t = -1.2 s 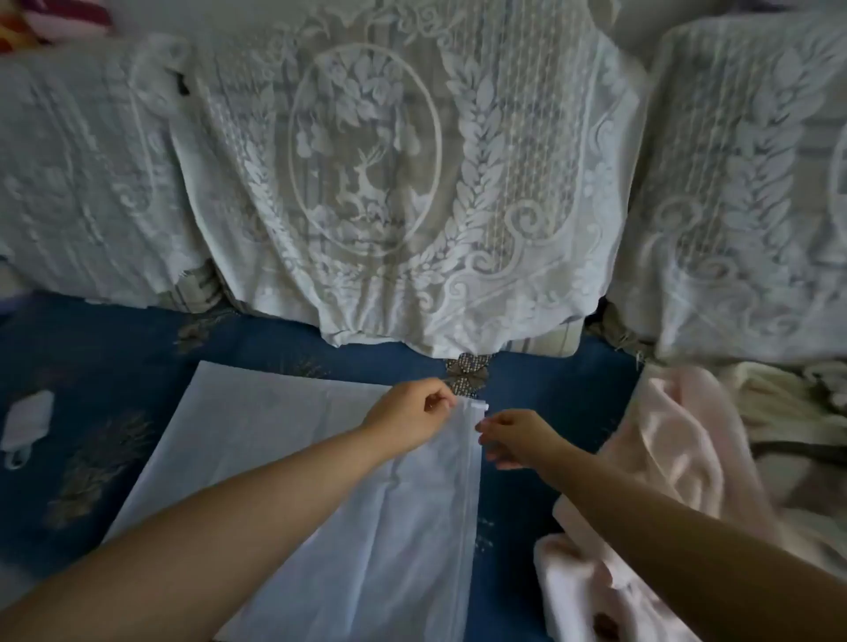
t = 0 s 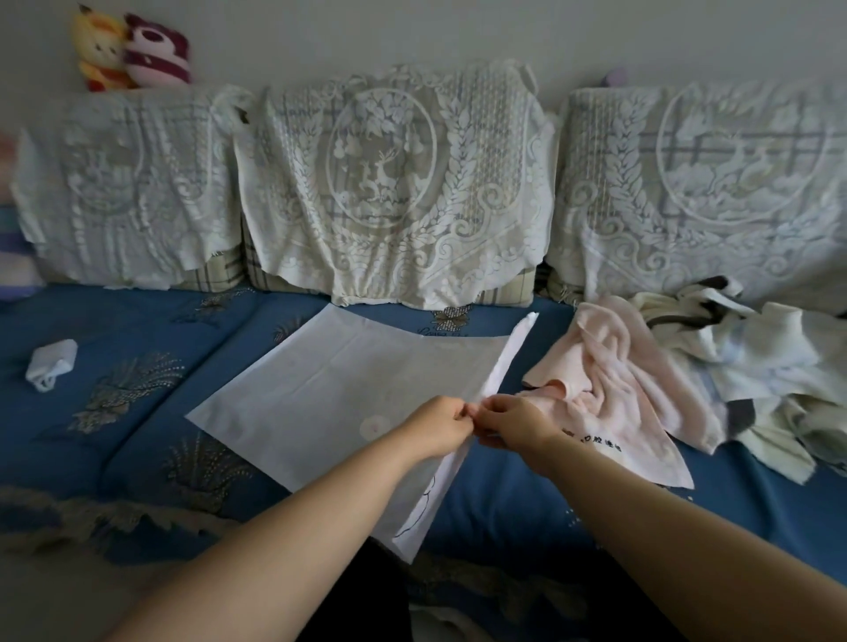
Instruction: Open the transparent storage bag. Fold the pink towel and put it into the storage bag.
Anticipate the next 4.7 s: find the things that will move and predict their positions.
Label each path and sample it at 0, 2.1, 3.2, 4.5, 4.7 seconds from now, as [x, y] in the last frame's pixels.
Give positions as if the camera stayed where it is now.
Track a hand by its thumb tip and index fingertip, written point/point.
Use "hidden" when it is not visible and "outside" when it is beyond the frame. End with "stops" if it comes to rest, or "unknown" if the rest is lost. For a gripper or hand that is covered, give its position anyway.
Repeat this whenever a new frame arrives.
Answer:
transparent storage bag: [364, 404] [414, 348] [338, 329] [368, 338] [368, 338]
pink towel: [615, 384] [615, 384] [615, 384] [602, 391] [590, 391]
left hand: [471, 411]/[468, 430] [381, 261]/[386, 247] [415, 310]/[409, 299] [553, 353]/[541, 350] [565, 374]/[556, 360]
right hand: [465, 407]/[471, 420] [551, 385]/[541, 373] [459, 388]/[466, 368] [570, 398]/[573, 406] [537, 457]/[538, 396]

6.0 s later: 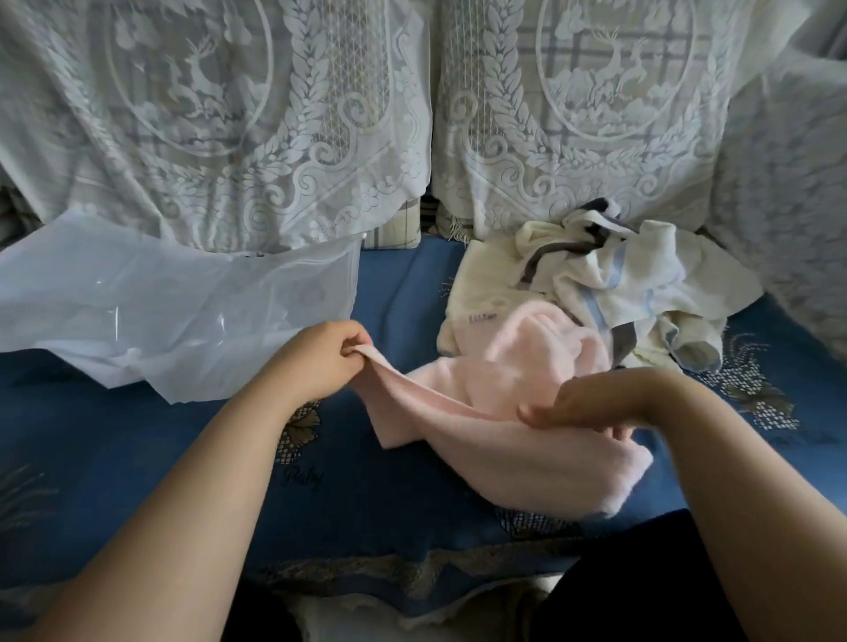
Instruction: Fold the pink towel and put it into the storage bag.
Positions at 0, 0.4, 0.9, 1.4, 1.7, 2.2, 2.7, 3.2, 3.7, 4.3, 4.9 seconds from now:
pink towel: [510, 417] [491, 422] [493, 424] [489, 449] [465, 448] [470, 444] [458, 395] [472, 359] [426, 359] [405, 376] [488, 366]
left hand: [358, 348]/[373, 355] [411, 363]/[407, 362] [414, 354]/[420, 369] [377, 307]/[377, 326] [420, 330]/[425, 335] [462, 346]/[477, 330] [388, 261]/[396, 280] [294, 192]/[302, 222] [449, 135]/[478, 132] [346, 158]/[324, 200] [186, 123]/[226, 132]
right hand: [511, 409]/[554, 452] [453, 382]/[481, 353] [504, 328]/[512, 329] [497, 366]/[511, 343] [501, 378]/[506, 352] [484, 323]/[474, 331] [569, 385]/[568, 389] [670, 356]/[688, 327] [469, 511]/[456, 476] [511, 532]/[537, 441] outside

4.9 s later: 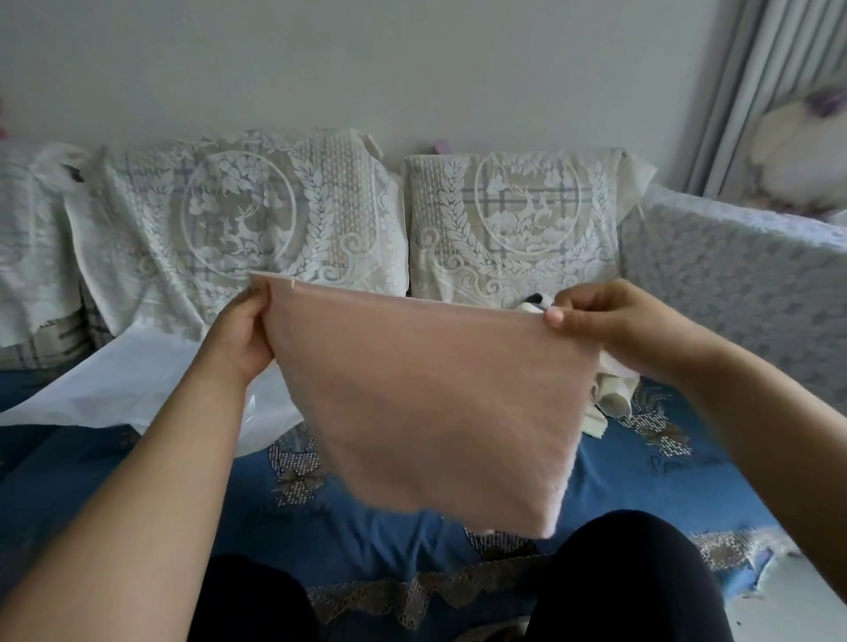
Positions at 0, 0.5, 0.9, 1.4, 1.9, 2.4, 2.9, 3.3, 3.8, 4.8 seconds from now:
transparent storage bag: [152, 384] [152, 384] [152, 384] [152, 384] [152, 384] [152, 384] [152, 384] [152, 384] [152, 384] [197, 410]
pink towel: [437, 400] [400, 305] [436, 372] [437, 329] [441, 414] [440, 407] [432, 472] [434, 472] [463, 451] [389, 423]
left hand: [270, 278]/[288, 280] [276, 285]/[266, 266] [324, 294]/[327, 291] [299, 295]/[306, 290] [294, 288]/[299, 296] [314, 398]/[322, 406] [330, 407]/[327, 404] [301, 408]/[295, 387] [282, 438]/[280, 383] [306, 397]/[308, 421]
right hand: [529, 321]/[554, 347] [520, 280]/[536, 278] [538, 298]/[534, 298] [563, 300]/[561, 299] [559, 295]/[558, 299] [566, 401]/[571, 410] [501, 428]/[517, 385] [447, 527]/[448, 452] [496, 428]/[489, 431] [360, 434]/[358, 417]

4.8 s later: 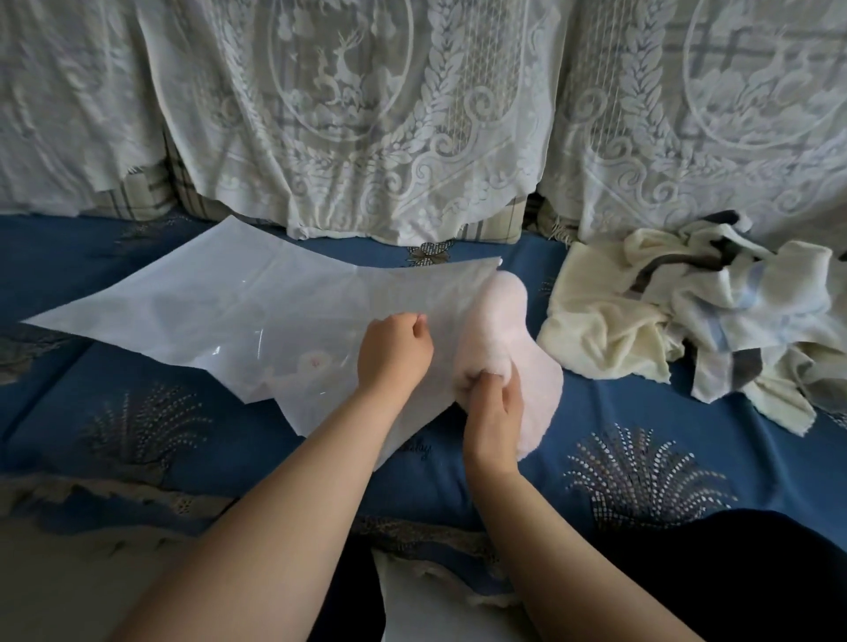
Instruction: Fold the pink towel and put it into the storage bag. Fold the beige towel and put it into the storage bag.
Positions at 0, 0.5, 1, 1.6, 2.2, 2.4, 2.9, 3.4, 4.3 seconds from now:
transparent storage bag: [291, 324] [303, 300] [302, 310] [309, 314] [320, 320] stops
pink towel: [503, 355] [478, 376] [440, 386] [439, 341] [380, 316] stops
beige towel: [602, 320] [602, 320] [602, 320] [602, 320] [608, 310] [609, 303] [644, 375] [581, 425] [607, 425]
left hand: [416, 312]/[415, 343] [431, 334]/[441, 322] [423, 318]/[430, 326] [419, 302]/[423, 321] [462, 310]/[463, 280] [516, 323]/[527, 304] [588, 446]/[581, 436] [516, 417]/[521, 410] [536, 461]/[539, 452]
right hand: [485, 377]/[480, 351] [425, 375]/[406, 377] [438, 388]/[434, 382] [432, 349]/[431, 347] [568, 370]/[583, 344] [599, 345]/[596, 341] [590, 445]/[575, 445] [599, 369]/[607, 354] [633, 361]/[640, 367]

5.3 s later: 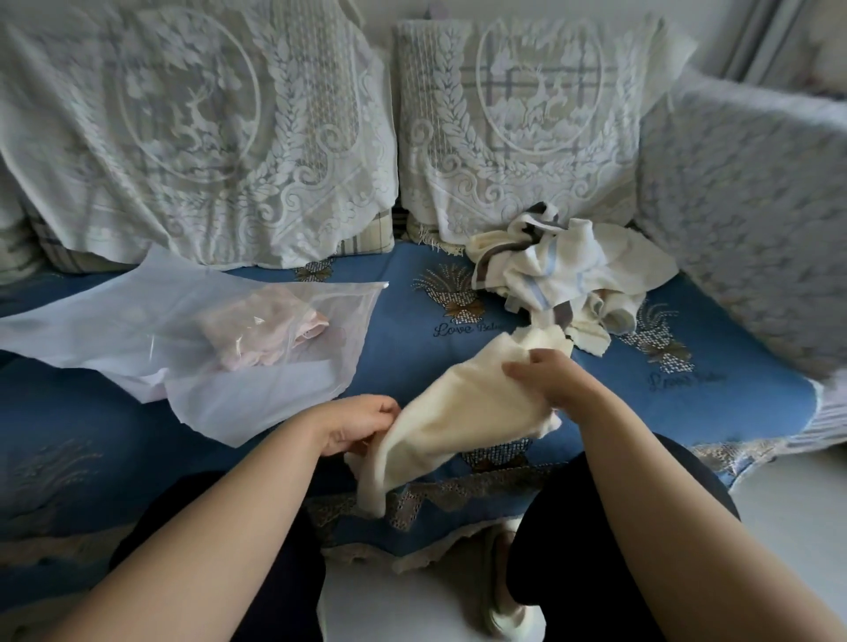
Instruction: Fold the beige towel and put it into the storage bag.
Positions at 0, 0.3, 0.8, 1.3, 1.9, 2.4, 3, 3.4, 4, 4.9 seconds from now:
beige towel: [461, 410] [443, 369] [484, 373] [484, 398] [472, 348] [455, 270] [447, 356] [463, 227] [455, 344] [450, 282]
left hand: [395, 424]/[404, 433] [365, 301]/[370, 312] [393, 352]/[365, 335] [391, 367]/[389, 374] [358, 246]/[349, 262] [268, 143]/[270, 146] [294, 183]/[301, 222] [315, 122]/[307, 195] [350, 280]/[330, 280] [297, 302]/[305, 329]
right hand: [502, 360]/[513, 366] [562, 313]/[553, 307] [562, 300]/[563, 318] [568, 385]/[553, 362] [605, 294]/[605, 276] [644, 168]/[639, 147] [595, 206]/[591, 194] [660, 174]/[659, 162] [563, 298]/[570, 291] [481, 304]/[481, 273]

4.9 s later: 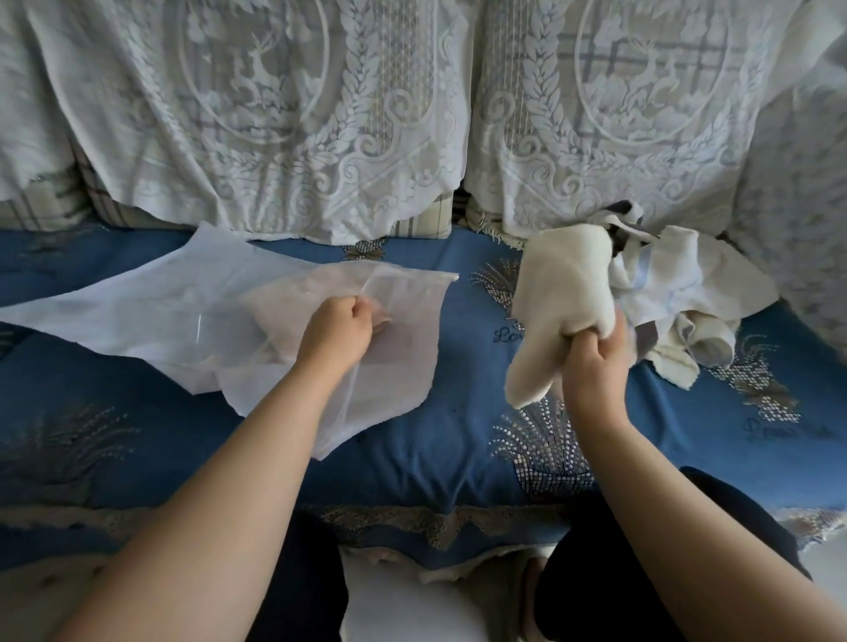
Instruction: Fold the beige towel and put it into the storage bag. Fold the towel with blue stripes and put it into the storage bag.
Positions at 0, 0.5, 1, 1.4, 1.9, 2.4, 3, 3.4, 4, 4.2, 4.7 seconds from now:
transparent storage bag: [265, 324] [268, 343] [267, 342] [263, 348] [268, 346] [269, 336] [314, 326] stops
beige towel: [562, 302] [444, 372] [406, 381] [413, 385] [398, 365] [358, 323] [357, 314] stops
white towel with blue stripes: [668, 275] [668, 275] [668, 275] [668, 275] [668, 275] [668, 275] [665, 279] [662, 263] [584, 412] [595, 409] [623, 407]
left hand: [360, 295]/[365, 326] [399, 308]/[381, 345] [381, 311]/[361, 349] [396, 331]/[373, 366] [370, 320]/[380, 344] [345, 297]/[368, 289] [442, 280]/[435, 267] [494, 277]/[502, 283] [524, 380]/[541, 382] [533, 440]/[546, 457] [557, 360]/[550, 354]
right hand: [584, 328]/[586, 288] [393, 404]/[389, 399] [364, 423]/[352, 429] [420, 433]/[421, 389] [397, 396]/[396, 394] [384, 361]/[363, 347] [600, 322]/[628, 301] [630, 263]/[635, 265] [574, 388]/[578, 394] [641, 366]/[689, 382] [613, 379]/[605, 370]

